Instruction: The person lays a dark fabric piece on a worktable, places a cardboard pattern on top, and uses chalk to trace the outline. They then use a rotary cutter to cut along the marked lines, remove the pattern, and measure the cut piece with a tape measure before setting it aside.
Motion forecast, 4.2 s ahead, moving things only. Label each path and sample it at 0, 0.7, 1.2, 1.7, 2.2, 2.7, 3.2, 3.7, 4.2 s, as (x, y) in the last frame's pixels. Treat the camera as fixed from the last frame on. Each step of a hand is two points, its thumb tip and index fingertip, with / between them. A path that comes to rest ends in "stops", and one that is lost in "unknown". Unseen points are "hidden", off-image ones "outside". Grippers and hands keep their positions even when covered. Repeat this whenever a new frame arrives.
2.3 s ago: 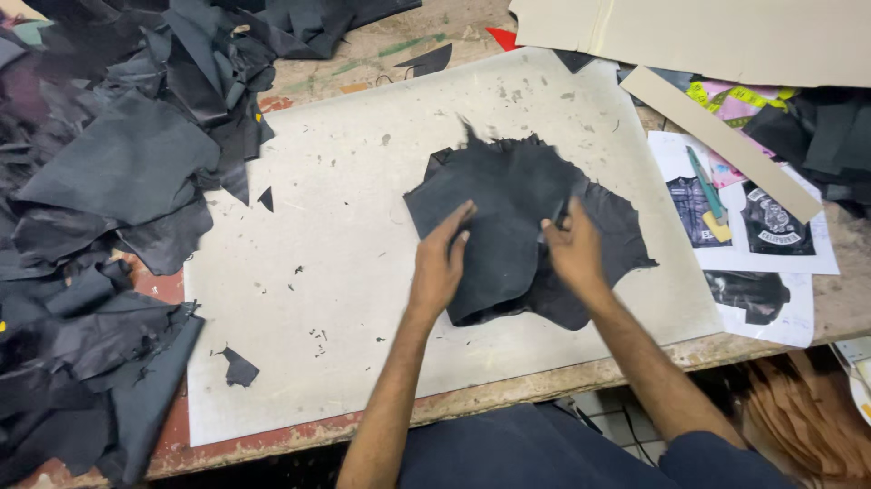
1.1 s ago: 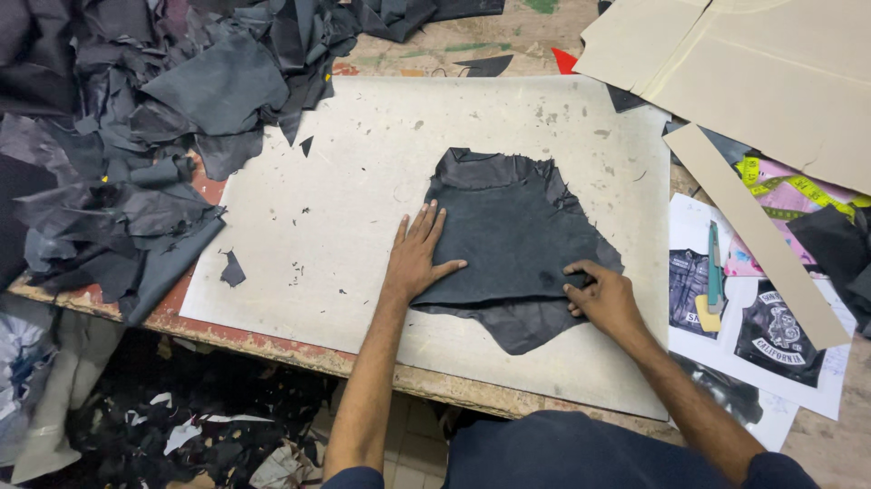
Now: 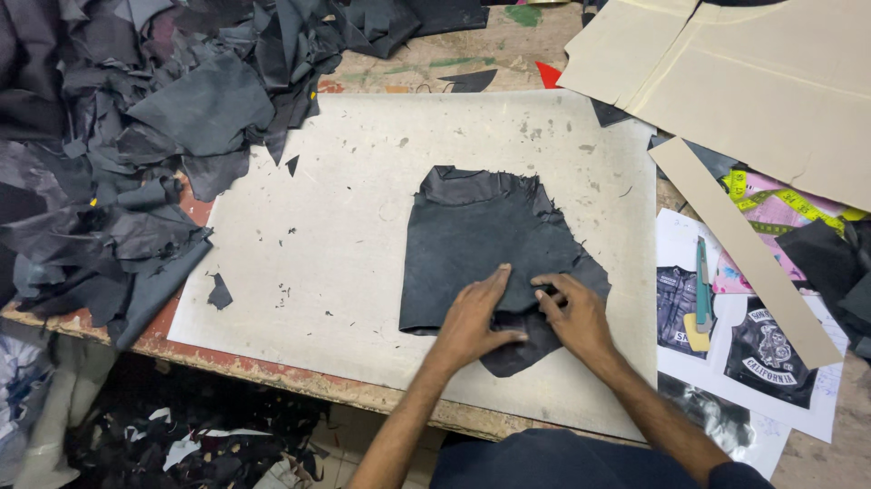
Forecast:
dark leather piece: (501, 265) (439, 269) (437, 270) (346, 259) (440, 262) (423, 266) (425, 269) stops
pink and beige cardboard pattern: (735, 82) (675, 59) (591, 146) (511, 229) (390, 380) (341, 369) (333, 365) (332, 357) (332, 354)
left hand: (513, 323)/(496, 262) (261, 256)/(248, 259) (245, 261)/(236, 267) (254, 271)/(245, 272) (274, 275)/(267, 273) (269, 278)/(265, 275) (267, 279)/(262, 276) (267, 279)/(263, 277) (297, 309)/(281, 275)
right hand: (534, 296)/(531, 278) (736, 148)/(731, 114) unknown

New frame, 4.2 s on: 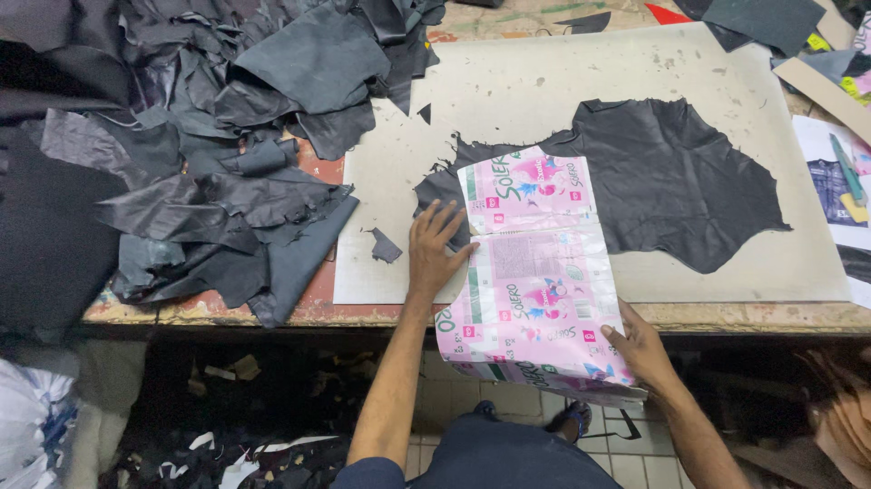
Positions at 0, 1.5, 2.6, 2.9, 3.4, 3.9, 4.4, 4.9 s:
pink and beige cardboard pattern: (535, 278) (529, 276) (528, 268) stops
green utility knife: (847, 167) (847, 167) (847, 167) (847, 167) (847, 167) (847, 167) (842, 166) outside
left hand: (476, 246)/(461, 211) (493, 250)/(477, 212) (567, 242)/(540, 190) (563, 245)/(539, 191) (557, 240)/(539, 190) (569, 239)/(548, 185) (563, 241)/(541, 188) (561, 243)/(541, 193)
right hand: (602, 330)/(606, 294) (588, 334)/(603, 295) (588, 335)/(612, 297) (586, 349)/(605, 300) (690, 341)/(674, 316) (850, 209)/(865, 183) (828, 197)/(854, 188) outside

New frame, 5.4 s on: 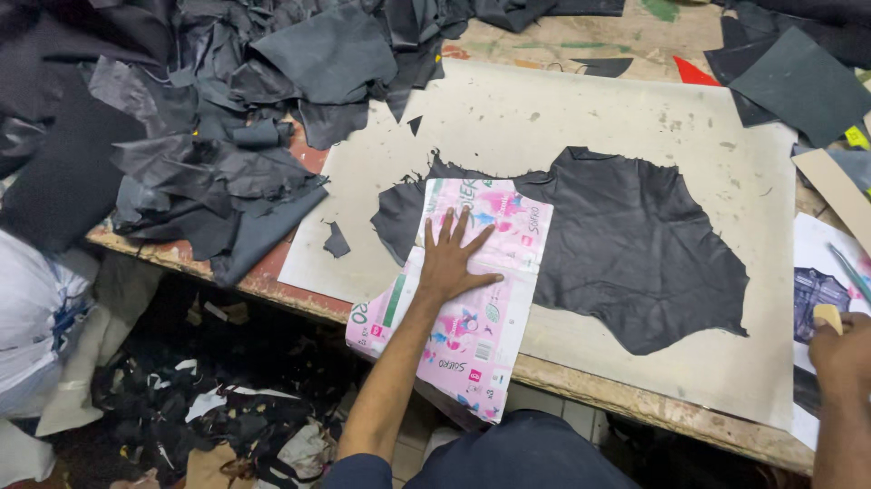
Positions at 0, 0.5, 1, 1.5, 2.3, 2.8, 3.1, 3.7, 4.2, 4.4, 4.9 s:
yellow tailor's chalk: (826, 318) (501, 254) (461, 226) (432, 206) (425, 241) hidden hidden hidden (524, 177) (517, 175) (564, 203)
left hand: (504, 280)/(495, 222) (510, 268)/(494, 220) (511, 275)/(478, 224) (510, 274)/(489, 226) (520, 280)/(489, 228) (520, 267)/(492, 240) (511, 264)/(475, 207) (517, 269)/(487, 227) (518, 269)/(493, 208) (519, 269)/(496, 209) (522, 257)/(491, 208)
right hand: (812, 323)/(833, 317) (519, 261)/(505, 245) (432, 262)/(416, 260) (446, 203)/(434, 198) (444, 226)/(425, 225) (441, 244)/(421, 237) (445, 160)/(430, 152) (448, 186)/(433, 173) (524, 185)/(529, 163) (512, 185)/(516, 162) (575, 219)/(565, 201)

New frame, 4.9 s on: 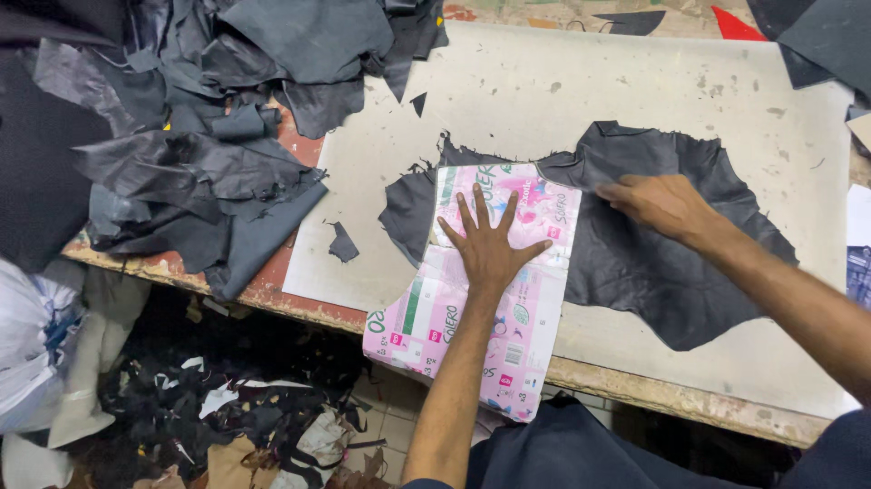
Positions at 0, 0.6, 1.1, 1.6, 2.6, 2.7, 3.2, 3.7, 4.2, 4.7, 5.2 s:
pink and beige cardboard pattern: (483, 292) (489, 286) (487, 287) (489, 282) (484, 291) (483, 290) (485, 288) (483, 290) (489, 293) (504, 360) (336, 426)
yellow tailor's chalk: (598, 185) (671, 225) (671, 225) (671, 225) (654, 229) (614, 224) (589, 211) (779, 328) (802, 335) stops
left hand: (551, 245)/(514, 192) (495, 223)/(491, 188) (505, 312)/(422, 263) (506, 310)/(409, 268) (507, 304)/(449, 253) (506, 304)/(450, 252) (507, 305)/(450, 252) (497, 303)/(426, 266) (456, 315)/(403, 292) (468, 430)/(454, 405) (274, 476)/(251, 434)
right hand: (611, 202)/(599, 181) (521, 232)/(549, 190) (468, 234)/(474, 186) (411, 236)/(406, 189) (639, 234)/(656, 220) (608, 227)/(623, 218) (581, 219)/(591, 207) (763, 328)/(792, 314) (523, 391)/(543, 322) (547, 451)/(531, 432) (685, 328)/(691, 297)

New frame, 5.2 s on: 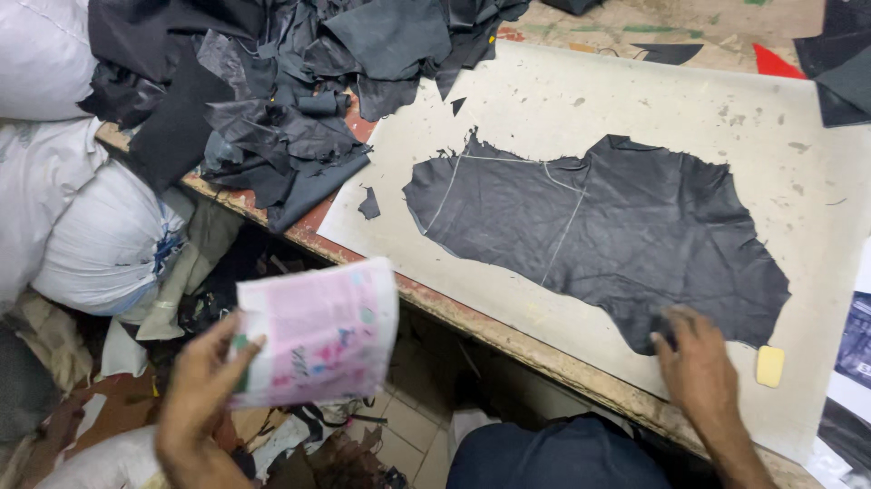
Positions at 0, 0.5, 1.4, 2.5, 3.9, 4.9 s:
pink and beige cardboard pattern: (316, 333) (386, 242) (407, 219) (418, 213) (421, 212) (413, 220)
yellow tailor's chalk: (769, 365) (767, 362) (563, 258) (496, 248) hidden (829, 332)
left hand: (258, 347)/(253, 316) (497, 249)/(516, 219) (505, 307)/(507, 266) (561, 309)/(538, 280) (547, 308)/(533, 287) (482, 277)/(483, 240)
right hand: (653, 340)/(667, 312) (748, 375)/(773, 351) (577, 273)/(573, 250) (517, 253)/(493, 241) (446, 261)/(420, 269) (724, 315)/(746, 301)

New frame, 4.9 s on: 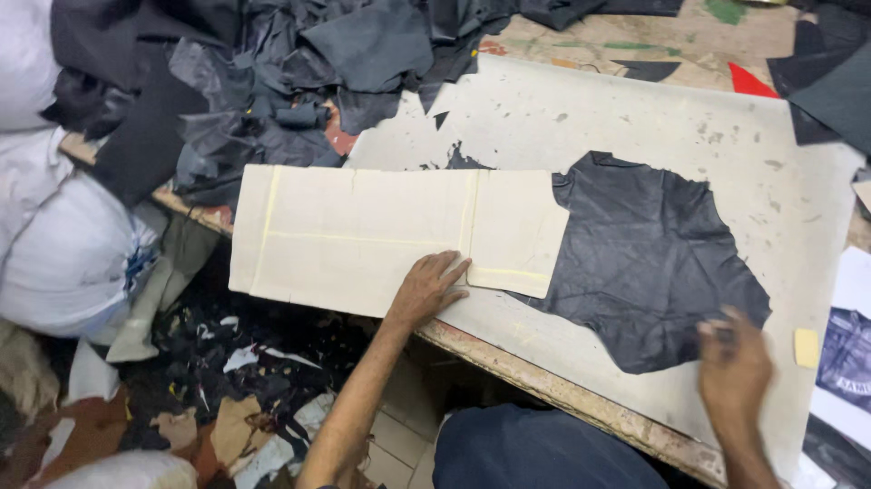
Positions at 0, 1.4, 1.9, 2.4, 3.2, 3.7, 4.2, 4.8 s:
pink and beige cardboard pattern: (395, 238) (405, 341) (512, 365) (593, 342) (472, 308) (523, 365) (532, 435) (497, 324)
left hand: (466, 295)/(466, 257) (411, 394)/(426, 376) (458, 414)/(504, 380) (544, 396)/(586, 361) (423, 299)/(417, 258) (478, 341)/(490, 298) (427, 218)/(437, 188) (426, 227)/(435, 204)
right hand: (705, 331)/(725, 316) (562, 469)/(562, 479) (570, 390)/(591, 383) (512, 358)/(540, 347) (506, 371)/(546, 352) (556, 454)/(585, 436) outside/(589, 471) (527, 367)/(562, 352)

